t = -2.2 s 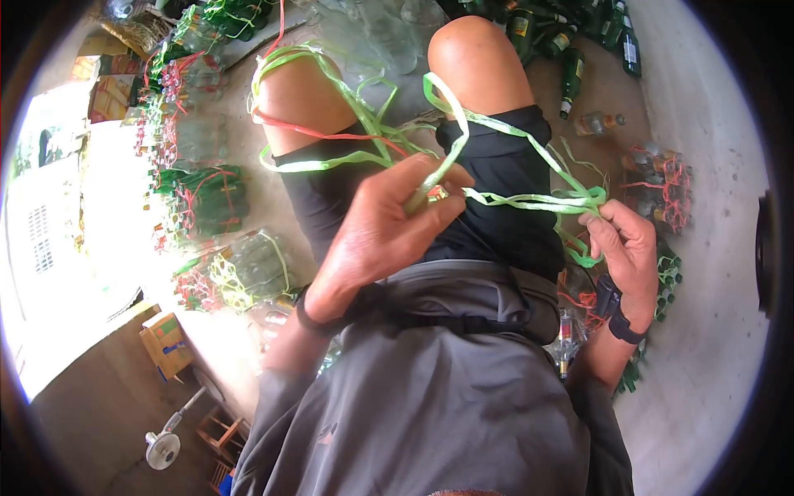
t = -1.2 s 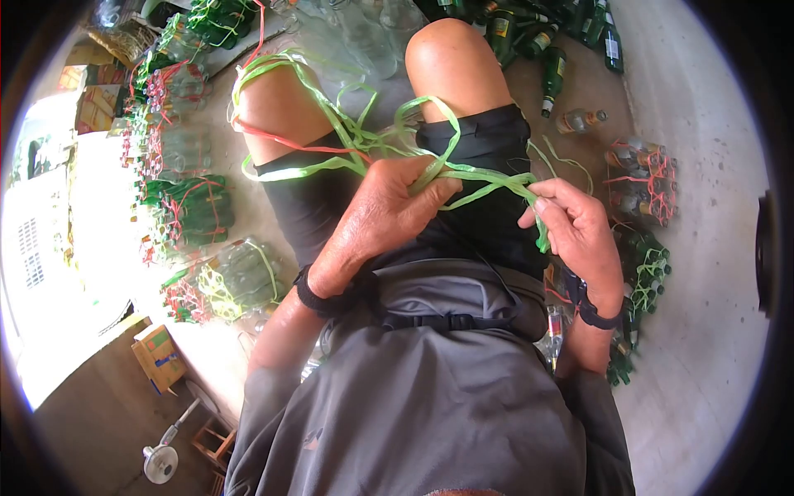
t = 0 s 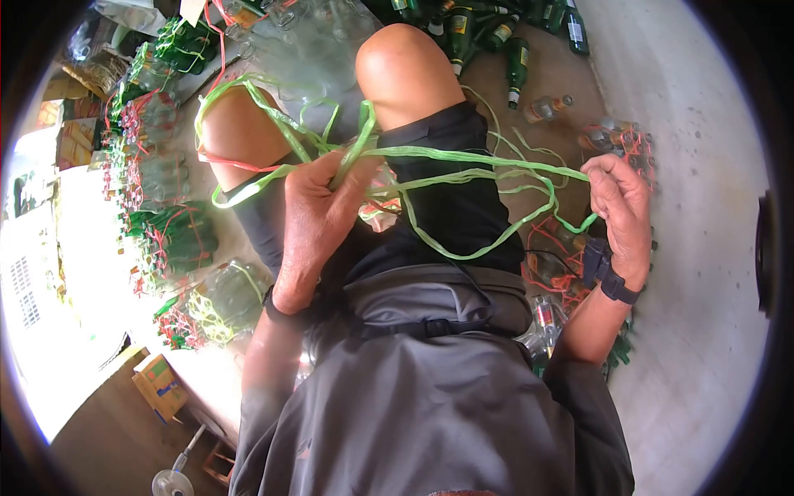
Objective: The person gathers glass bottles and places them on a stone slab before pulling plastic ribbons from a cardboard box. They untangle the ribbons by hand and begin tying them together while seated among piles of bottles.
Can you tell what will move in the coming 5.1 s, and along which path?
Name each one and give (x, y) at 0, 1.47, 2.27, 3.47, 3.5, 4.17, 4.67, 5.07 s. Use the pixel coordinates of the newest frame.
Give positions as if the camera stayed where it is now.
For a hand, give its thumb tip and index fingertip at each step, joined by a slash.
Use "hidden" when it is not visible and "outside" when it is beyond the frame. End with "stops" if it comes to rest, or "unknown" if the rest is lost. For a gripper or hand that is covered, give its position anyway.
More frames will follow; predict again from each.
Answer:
long green plastic ribbon: (509, 164) (425, 157) (492, 156) (504, 131) (500, 126) (440, 161) (495, 143) (475, 170)
left hand: (374, 161)/(380, 163) (407, 170)/(404, 172) (377, 177)/(385, 162) (347, 178)/(351, 181) (349, 178)/(353, 181) (344, 173)/(356, 173) (338, 180)/(351, 179) (345, 181)/(360, 179)
right hand: (593, 171)/(586, 172) (444, 157)/(441, 149) (651, 160)/(635, 146) (638, 146)/(637, 139) (630, 143)/(628, 134) (485, 160)/(484, 155) (636, 140)/(629, 134) (560, 134)/(560, 113)

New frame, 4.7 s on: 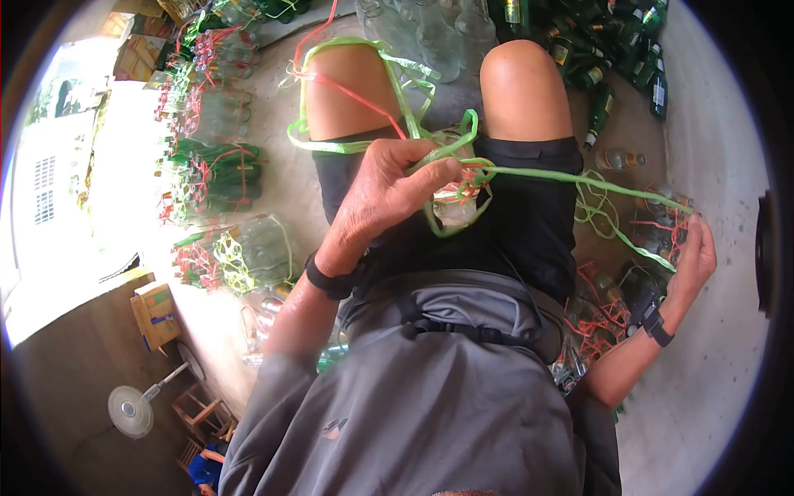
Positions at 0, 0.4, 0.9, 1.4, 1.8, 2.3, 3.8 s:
tangle of green and red plastic ribbons: (413, 130) (422, 130) (425, 135) (418, 132) (416, 131) (429, 149) (454, 154)
long green plastic ribbon: (589, 182) (579, 202) (548, 198) (515, 177) (515, 178) (517, 183) (534, 165)
left hand: (455, 167)/(462, 170) (464, 171)/(471, 173) (474, 174)/(476, 191) (465, 175)/(475, 159) (465, 163)/(468, 162) (458, 171)/(454, 154) (413, 213)/(399, 214)
right hand: (695, 218)/(690, 210) (642, 193)/(647, 175) (505, 189)/(506, 180) (517, 184)/(515, 192) (522, 187)/(521, 185) (524, 191)/(523, 189) (557, 170)/(554, 172)

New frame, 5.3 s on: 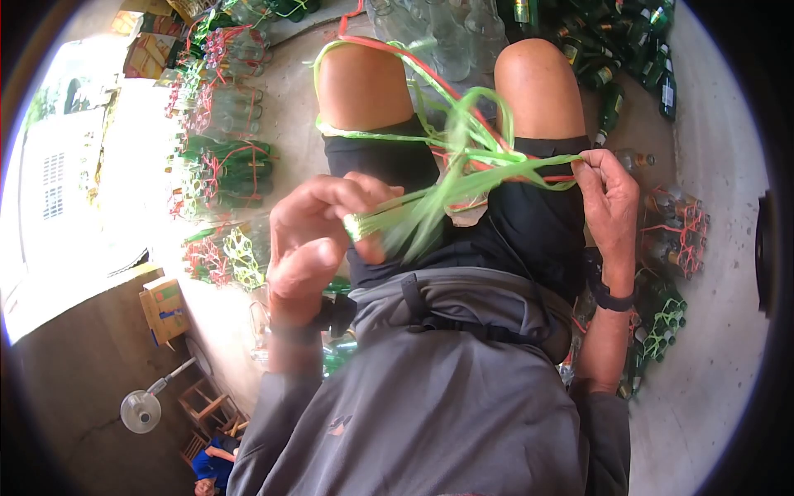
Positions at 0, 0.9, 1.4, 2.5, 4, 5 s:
tangle of green and red plastic ribbons: (471, 151) (480, 131) (494, 118) (443, 102) (439, 121) (445, 87)
long green plastic ribbon: (552, 161) (556, 148) (567, 153) (577, 195) (639, 208) (628, 125)
left hand: (333, 258)/(369, 207) (175, 309)/(183, 258) (163, 213)/(149, 173) (498, 160)/(508, 140) (480, 165)/(481, 164) (415, 78)/(426, 86)
right hand: (581, 161)/(579, 164) (591, 160)/(589, 162) (592, 179)/(591, 168) (610, 209)/(606, 214) unknown

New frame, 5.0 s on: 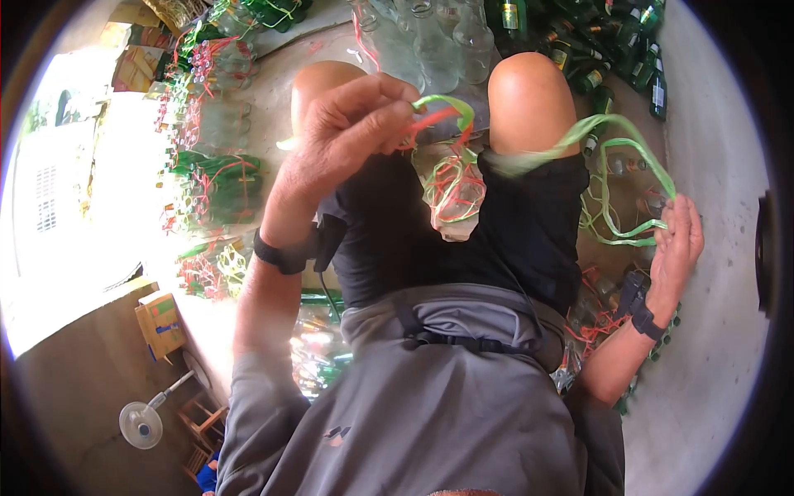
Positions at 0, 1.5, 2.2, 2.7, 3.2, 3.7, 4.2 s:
tangle of green and red plastic ribbons: (434, 114) (277, 195) (304, 211) (336, 132) (337, 139) (341, 168) (340, 194)
long green plastic ribbon: (620, 136) hidden hidden hidden (549, 131) stops
brown spool wound with ribbons: (453, 192) (453, 192) (412, 195) (419, 180) (425, 188) (456, 190) (455, 200)
left hand: (403, 106)/(415, 112) (111, 327)/(125, 328) (206, 210)/(206, 198) (322, 128)/(318, 106) (295, 139)/(288, 137) (287, 149)/(284, 149) (288, 149)/(281, 149)
right hand: (680, 199)/(671, 195) (369, 89)/(363, 99) (342, 125)/(330, 122) (342, 138)/(329, 147) (378, 131)/(363, 136) (455, 172)/(473, 160) (454, 185)/(476, 166)

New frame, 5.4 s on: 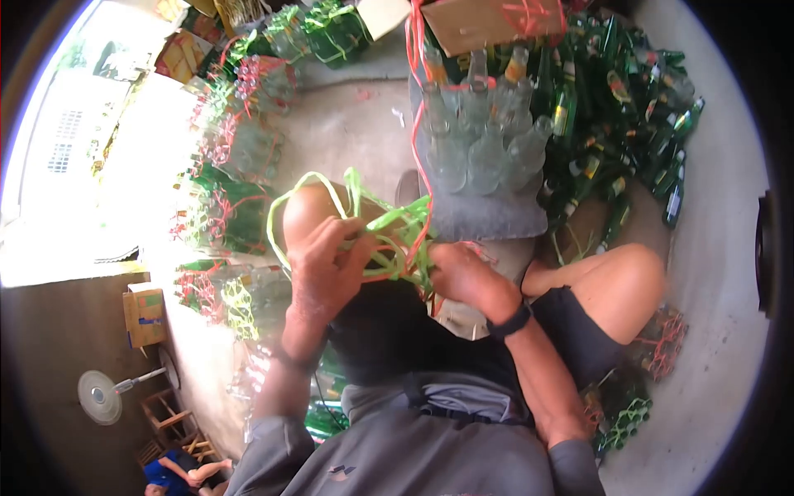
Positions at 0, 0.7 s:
tangle of green and red plastic ribbons: (385, 229) (404, 260)
left hand: (365, 236)/(361, 229) (390, 265)/(405, 259)

